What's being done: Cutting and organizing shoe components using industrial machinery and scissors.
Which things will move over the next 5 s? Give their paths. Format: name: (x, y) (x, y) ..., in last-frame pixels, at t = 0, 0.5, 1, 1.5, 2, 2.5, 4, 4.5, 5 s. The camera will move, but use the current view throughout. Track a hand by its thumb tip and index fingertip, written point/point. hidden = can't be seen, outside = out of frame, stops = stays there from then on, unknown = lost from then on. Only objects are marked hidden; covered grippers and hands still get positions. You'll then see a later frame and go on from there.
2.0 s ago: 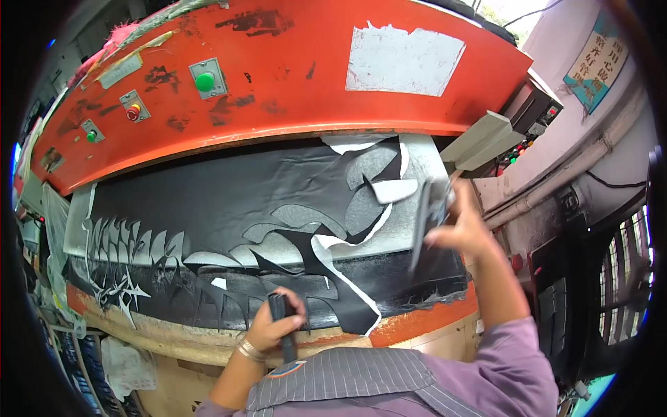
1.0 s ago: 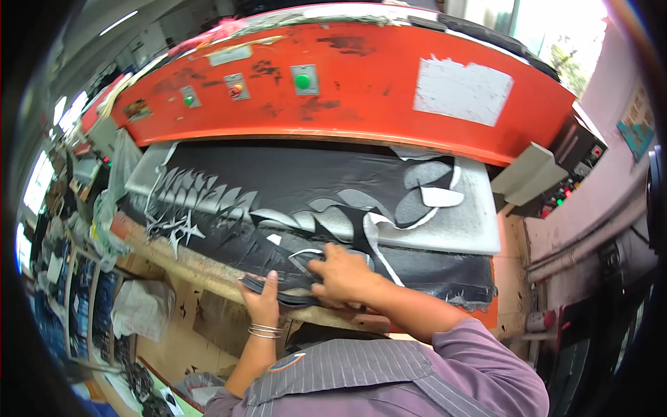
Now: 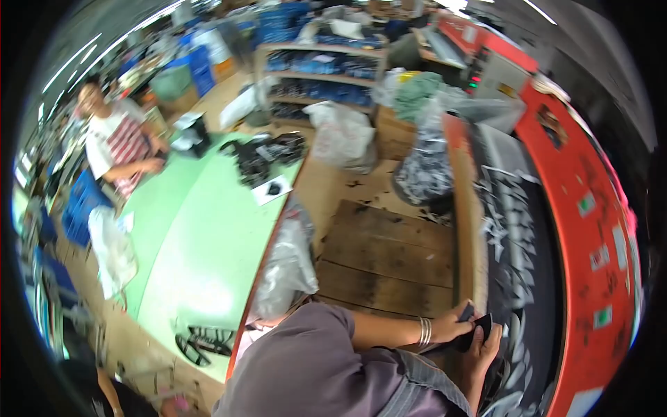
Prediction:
curved metal cutting die: (498, 373) (498, 373) (498, 373) (498, 373) (498, 373) (498, 373) (516, 390) (532, 234) (529, 203)
black leather sheet: (532, 266) (532, 266) (532, 266) (532, 266) (559, 240) (559, 268) (548, 274) (548, 255) (541, 285)
stack of cut leather pieces: (465, 321) (282, 243) (172, 198) (172, 198) hidden hidden hidden hidden hidden
single cut leather piece: (484, 325) (301, 255) (194, 229) (194, 229) hidden hidden hidden hidden hidden
left hand: (472, 324)/(475, 315) (275, 231)/(279, 242) (232, 231)/(236, 236) (391, 202)/(389, 205) (497, 168)/(496, 170) (519, 179)/(511, 171) (473, 208)/(471, 212) (510, 200)/(516, 198) (523, 192)/(516, 194)
right hand: (482, 329)/(484, 328) (416, 293)/(418, 283) (512, 301)/(518, 295) unknown

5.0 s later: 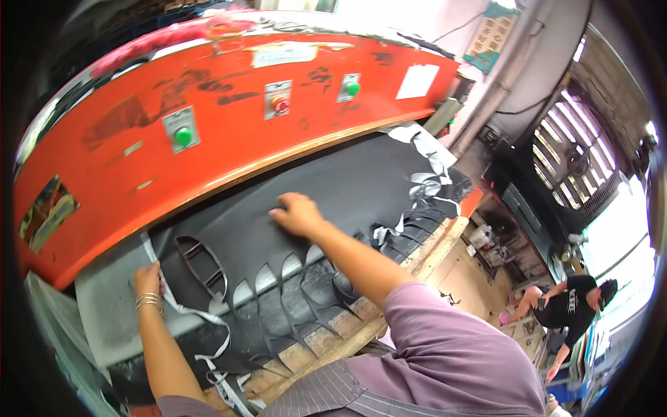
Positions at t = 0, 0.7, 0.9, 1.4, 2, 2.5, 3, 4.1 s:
curved metal cutting die: (202, 268) (202, 268) (202, 268) (202, 268) (202, 268) (201, 260) (163, 277) (153, 287)
black leather sheet: (307, 203) (321, 214) (319, 216) (286, 226) (293, 209) stops
left hand: (156, 261)/(160, 270) (156, 253)/(143, 259) (153, 255)/(144, 262) (151, 251)/(145, 261) (187, 316)/(177, 304) (197, 327)/(194, 312) (193, 325)/(181, 311) (226, 232)/(224, 227)
right hand: (277, 213)/(284, 199) (400, 175)/(409, 183) (396, 172)/(405, 176) (403, 162)/(410, 165) (259, 265)/(242, 228) (234, 296)/(226, 262) (198, 308)/(188, 275) (370, 101)/(387, 95)

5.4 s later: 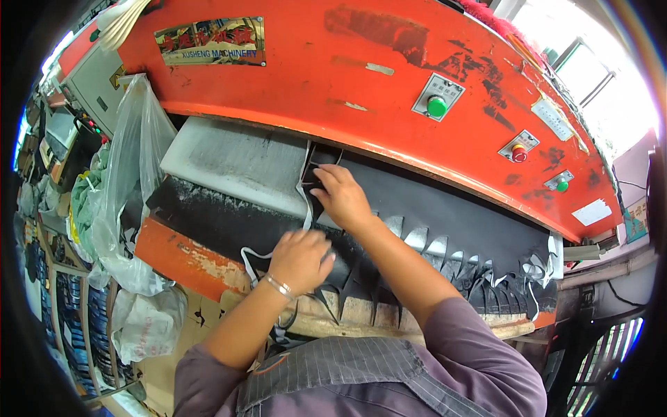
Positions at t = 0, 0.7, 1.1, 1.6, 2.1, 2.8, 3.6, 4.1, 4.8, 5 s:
curved metal cutting die: (319, 170) (363, 179) (353, 181) (341, 178) (341, 178) (359, 189) (384, 200) (386, 212) (390, 237) (390, 237)
sliding press table with wooden handle: (375, 266) (361, 273) (361, 273) (361, 273) (388, 261) (394, 281) (394, 281) (394, 281) (393, 283) (397, 277)
left hand: (328, 262)/(322, 251) (329, 201)/(333, 186) (322, 201)/(328, 187) (472, 151)/(456, 154) (338, 306)/(324, 307) (341, 257)/(340, 241) (355, 224)/(361, 210) (452, 179)/(451, 175) (349, 334)/(340, 333) (348, 334)/(340, 331)
right hand: (317, 192)/(320, 180) (352, 215)/(371, 189) (341, 220)/(360, 192) (583, 197)/(584, 206) (533, 233)/(539, 220) (347, 218)/(351, 209) (376, 240)/(392, 214) (571, 205)/(580, 209) (430, 262)/(449, 237) (340, 280)/(353, 251)

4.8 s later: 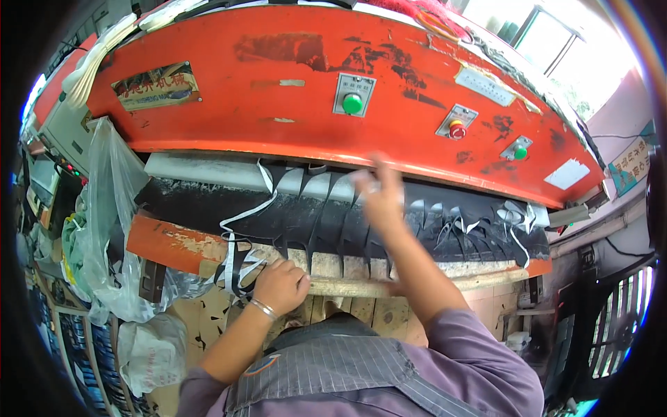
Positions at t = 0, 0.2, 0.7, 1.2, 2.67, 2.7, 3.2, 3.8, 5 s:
curved metal cutting die: (317, 168) (317, 168) (341, 150) (353, 156) (352, 185) (352, 185) (357, 208) (375, 221) (388, 215)
sliding press table with wooden handle: (344, 229) (348, 225) (345, 237) (345, 237) (364, 249) (365, 250) (368, 307) (368, 307) (380, 277)
left hand: (307, 279)/(300, 282) (308, 281)/(301, 282) (314, 205)/(311, 195) (334, 194)/(335, 184) (345, 297)/(341, 297) (345, 300)/(340, 300) (336, 269)/(334, 257) (348, 245)/(353, 231) (388, 333)/(380, 334)
right hand: (358, 181)/(373, 160) (286, 218)/(295, 193) (334, 190)/(344, 181) (346, 200)/(357, 188) (363, 311)/(365, 298) (364, 312)/(365, 299) (346, 217)/(363, 201) (371, 261)/(381, 231) (396, 349)/(397, 332)

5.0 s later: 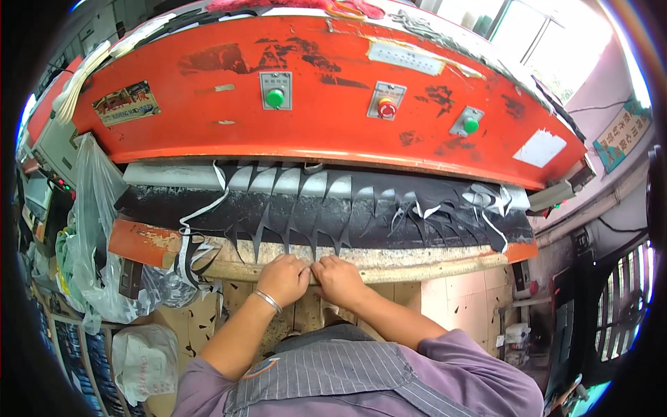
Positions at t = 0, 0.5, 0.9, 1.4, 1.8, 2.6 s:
curved metal cutting die: (313, 167) (318, 172) (346, 166) (341, 174) stops
sliding press table with wooden handle: (323, 221) (326, 239) (326, 239) (326, 239) (326, 239) (340, 228)
left hand: (307, 273)/(303, 274) (305, 238)/(302, 235) (308, 204)/(309, 195) (320, 198)/(324, 189) (288, 132)/(287, 135) (313, 281)/(309, 282)
right hand: (318, 289)/(319, 274) (298, 199)/(321, 179) (331, 181)/(349, 163) (337, 208)/(348, 181) (458, 131)/(474, 122) (317, 293)/(321, 278)

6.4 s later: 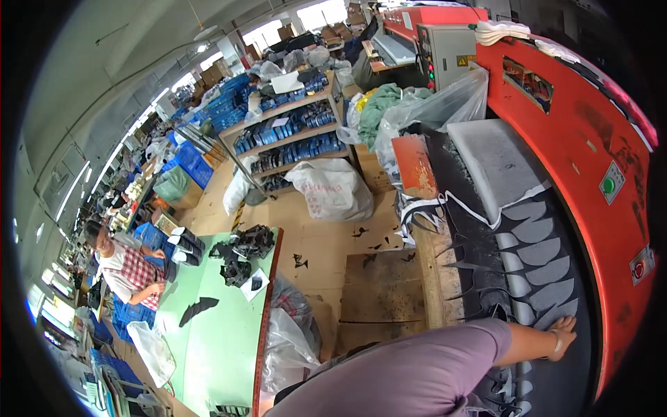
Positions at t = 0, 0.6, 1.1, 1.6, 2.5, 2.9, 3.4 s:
curved metal cutting die: (501, 333) (501, 333) (504, 327) (573, 337) (577, 328) stops
black leather sheet: (552, 323) (571, 339) (569, 337) (571, 331) stops
sliding press table with wooden handle: (479, 297) (479, 297) (479, 297) (479, 297) (479, 297) (479, 297) (504, 339)
left hand: (561, 356)/(571, 336) (555, 325)/(567, 321) (553, 317)/(566, 318) (556, 317)/(574, 311) (571, 304)/(582, 296) (599, 208)/(588, 213) (491, 367)/(510, 358)

